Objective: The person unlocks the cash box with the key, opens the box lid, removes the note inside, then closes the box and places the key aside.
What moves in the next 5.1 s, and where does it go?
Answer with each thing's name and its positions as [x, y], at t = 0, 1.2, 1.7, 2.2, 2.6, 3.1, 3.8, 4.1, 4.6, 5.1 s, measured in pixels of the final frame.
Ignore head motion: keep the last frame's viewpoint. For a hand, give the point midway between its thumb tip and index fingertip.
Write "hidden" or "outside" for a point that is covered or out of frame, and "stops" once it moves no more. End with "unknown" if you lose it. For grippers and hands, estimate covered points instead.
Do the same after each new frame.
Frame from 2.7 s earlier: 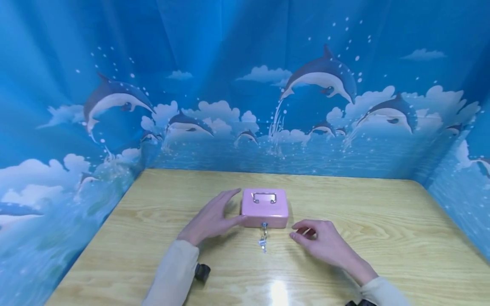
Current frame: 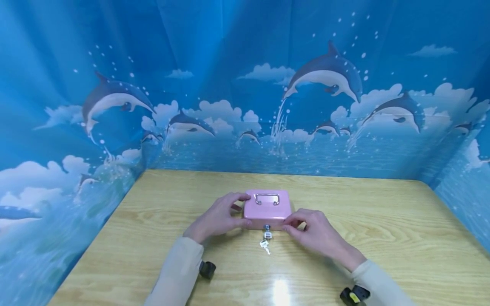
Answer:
left hand: [251, 210] [251, 212] [250, 210] [249, 203] [248, 200] [248, 192] [248, 192] stops
right hand: [283, 228] [282, 212] [282, 209] [285, 203] [286, 201] [287, 200] [287, 192] [286, 190] [285, 187] [285, 186]

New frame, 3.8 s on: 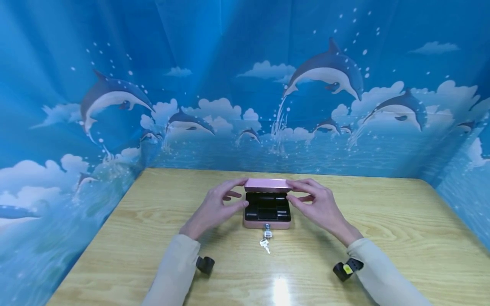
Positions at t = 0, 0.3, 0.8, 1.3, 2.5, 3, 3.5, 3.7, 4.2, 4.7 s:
left hand: [247, 191] [248, 191] [248, 189] [248, 187] [248, 208] stops
right hand: [287, 192] [286, 189] [285, 186] [285, 185] [267, 210] [266, 211] [266, 210] [267, 209] [270, 207] [278, 207]

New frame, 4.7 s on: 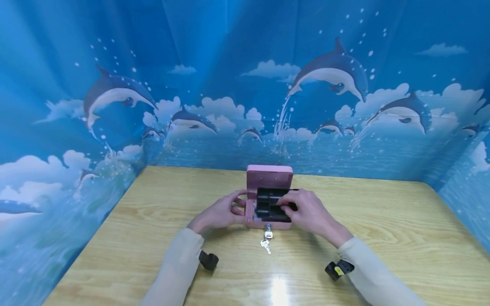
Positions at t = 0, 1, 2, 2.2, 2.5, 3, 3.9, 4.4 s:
black coin tray: [278, 205] [301, 201] [319, 202] [323, 202] [329, 197] [334, 191] [336, 187] [336, 187]
right hand: [279, 207] [303, 205] [321, 207] [326, 206] [331, 203] [338, 195] [340, 190] [339, 188]

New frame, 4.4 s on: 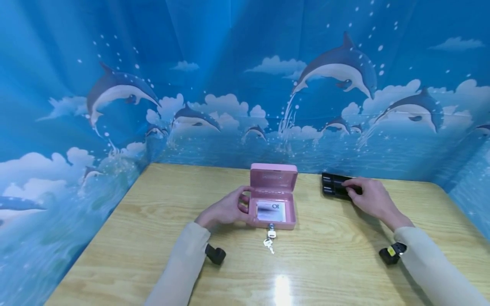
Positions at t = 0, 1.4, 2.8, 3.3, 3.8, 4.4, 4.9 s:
folded blue 10 banknote: [271, 211] [271, 211] [271, 211] [273, 210] [273, 210] [274, 210] [280, 204]
right hand: [345, 188] [296, 204] [276, 208] [278, 210] [278, 207] [278, 206] [285, 196]

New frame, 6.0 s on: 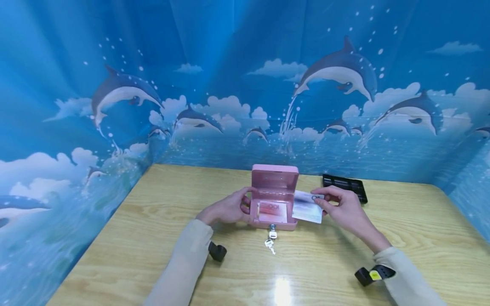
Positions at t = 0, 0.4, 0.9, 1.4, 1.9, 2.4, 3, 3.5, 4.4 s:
folded blue 10 banknote: [308, 207] [314, 210] [316, 215] [314, 215] stops
right hand: [313, 198] [320, 202] [322, 206] [319, 207] [317, 208] [317, 210] [312, 206] [302, 205] [289, 206]

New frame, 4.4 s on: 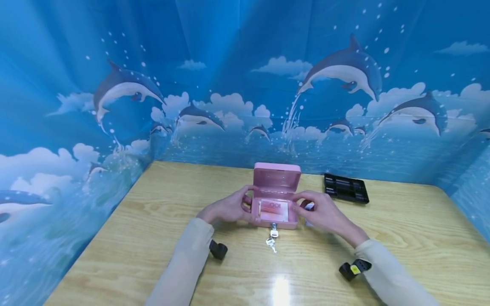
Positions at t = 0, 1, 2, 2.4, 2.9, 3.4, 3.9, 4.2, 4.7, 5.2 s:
right hand: [290, 205] [282, 207] [281, 204] [279, 202] [279, 204] [279, 206] [280, 205] [282, 201] [284, 198] [287, 196]

